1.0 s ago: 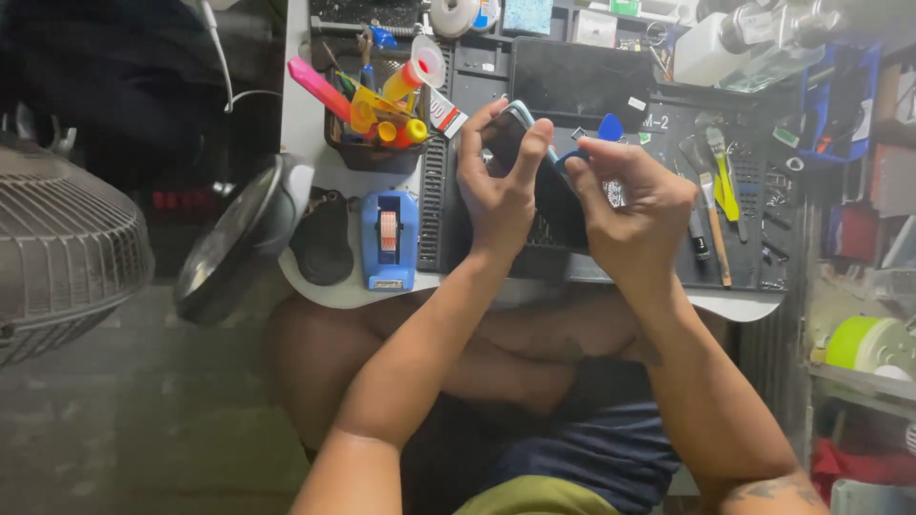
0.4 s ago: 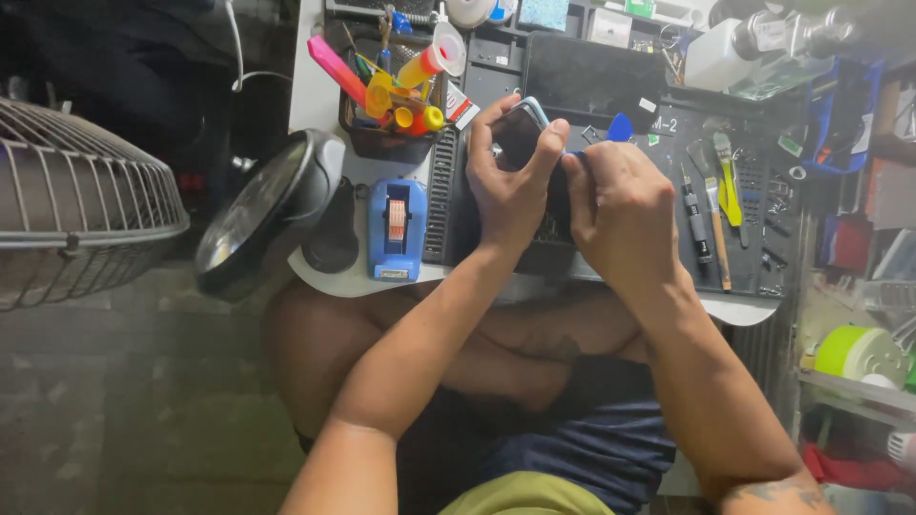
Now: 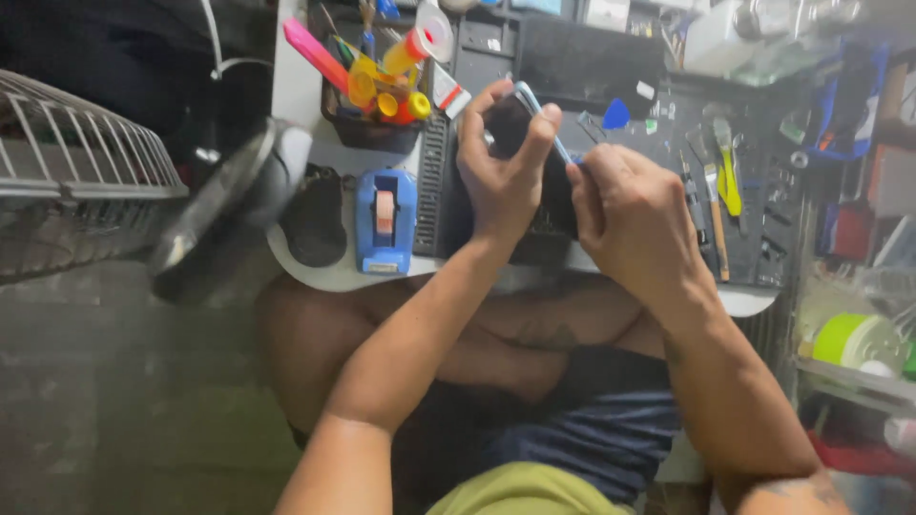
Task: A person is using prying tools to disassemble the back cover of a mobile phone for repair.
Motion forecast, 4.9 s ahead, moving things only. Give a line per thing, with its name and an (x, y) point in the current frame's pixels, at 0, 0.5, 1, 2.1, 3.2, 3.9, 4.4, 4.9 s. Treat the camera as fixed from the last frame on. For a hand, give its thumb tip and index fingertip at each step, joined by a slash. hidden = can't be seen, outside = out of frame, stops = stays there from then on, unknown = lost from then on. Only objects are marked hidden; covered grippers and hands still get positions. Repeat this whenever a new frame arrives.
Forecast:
phone body with battery: (544, 160) (560, 168) (570, 165) (563, 158) (539, 174) (525, 185) stops
light blue phone back cover: (563, 152) (575, 163) (587, 162) (586, 156) (756, 121) (729, 51) (672, 27) (611, 56)
blue prying pick: (597, 174) (634, 207) (668, 236) (683, 194) stops
left hand: (547, 114)/(513, 91) (550, 114)/(518, 91) (563, 110)/(524, 89) (556, 123)/(513, 72) (493, 96)/(513, 72) (475, 120)/(509, 90) stops
right hand: (575, 168)/(600, 197) (609, 215)/(618, 231) (683, 238)/(670, 242) (564, 219)/(578, 155) (735, 152)/(746, 118) (768, 27)/(740, 71) (653, 95)/outside (602, 127)/(630, 9)

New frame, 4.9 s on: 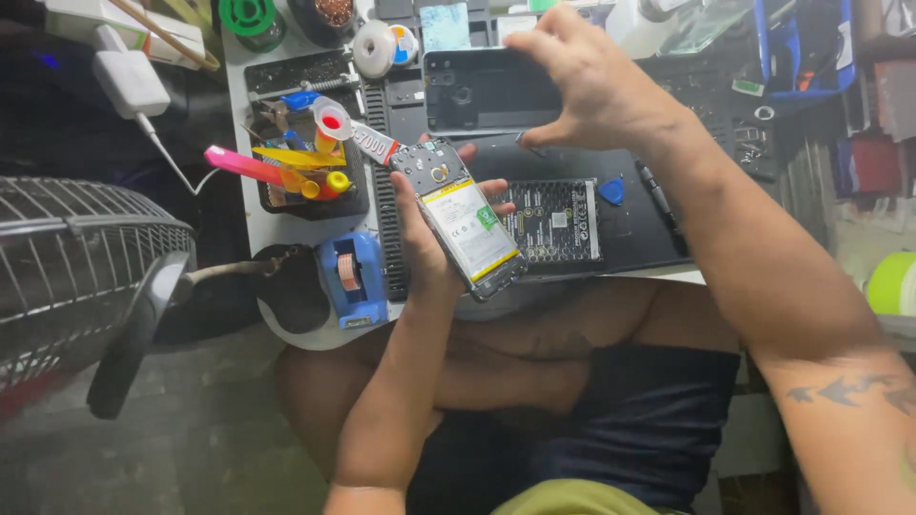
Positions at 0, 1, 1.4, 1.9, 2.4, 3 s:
light blue phone back cover: (498, 89) (487, 155) stops
blue prying pick: (552, 125) (552, 125) (552, 125) (552, 125) (566, 121) (653, 113)
right hand: (525, 147)/(510, 40) (550, 146)/(547, 49) (579, 137)/(571, 98) (566, 123)/(532, 128) (564, 135)/(571, 121) (657, 113)/(660, 108)

